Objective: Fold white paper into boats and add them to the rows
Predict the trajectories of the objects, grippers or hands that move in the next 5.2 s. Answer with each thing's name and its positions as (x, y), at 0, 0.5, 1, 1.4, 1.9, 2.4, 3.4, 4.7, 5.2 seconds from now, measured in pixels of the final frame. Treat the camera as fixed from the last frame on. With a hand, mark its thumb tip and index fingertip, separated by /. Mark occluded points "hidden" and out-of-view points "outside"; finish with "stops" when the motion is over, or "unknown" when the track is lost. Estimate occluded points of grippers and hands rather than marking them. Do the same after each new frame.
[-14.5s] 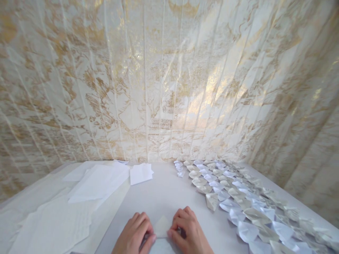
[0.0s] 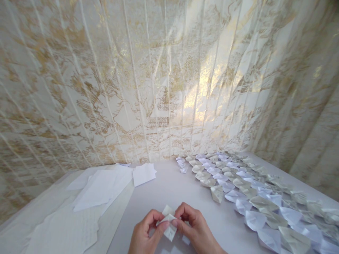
folded white paper boat: (168, 222) (171, 221) (171, 224) (170, 232) (172, 218) (164, 212) (166, 220) (170, 221) (169, 222)
left hand: (168, 220)/(165, 226) (168, 219)/(162, 227) (167, 218)/(161, 221) (170, 220)/(166, 231) (167, 217)/(163, 229) (163, 211)/(167, 209) (168, 215)/(172, 231) (170, 219)/(175, 233) (169, 218)/(171, 231)
right hand: (171, 218)/(177, 224) (175, 211)/(179, 220) (174, 211)/(176, 214) (172, 218)/(168, 211) (171, 220)/(178, 228) (167, 235)/(163, 218) (171, 230)/(169, 233) (172, 217)/(172, 218) (173, 214)/(172, 218)

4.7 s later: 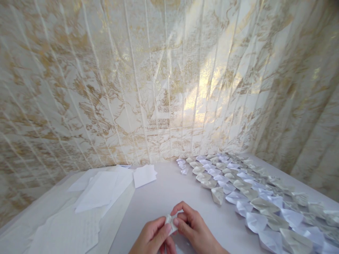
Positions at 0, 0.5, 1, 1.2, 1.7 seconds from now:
folded white paper boat: (171, 223) (170, 223) (166, 217) stops
left hand: (171, 221)/(176, 235) (170, 219)/(172, 233) (166, 217)/(169, 207) (165, 214)/(168, 206) (166, 214)/(169, 209)
right hand: (173, 218)/(173, 220) (174, 216)/(173, 219) (172, 219)/(166, 218) (169, 219)/(167, 215) (225, 195)/(208, 194)

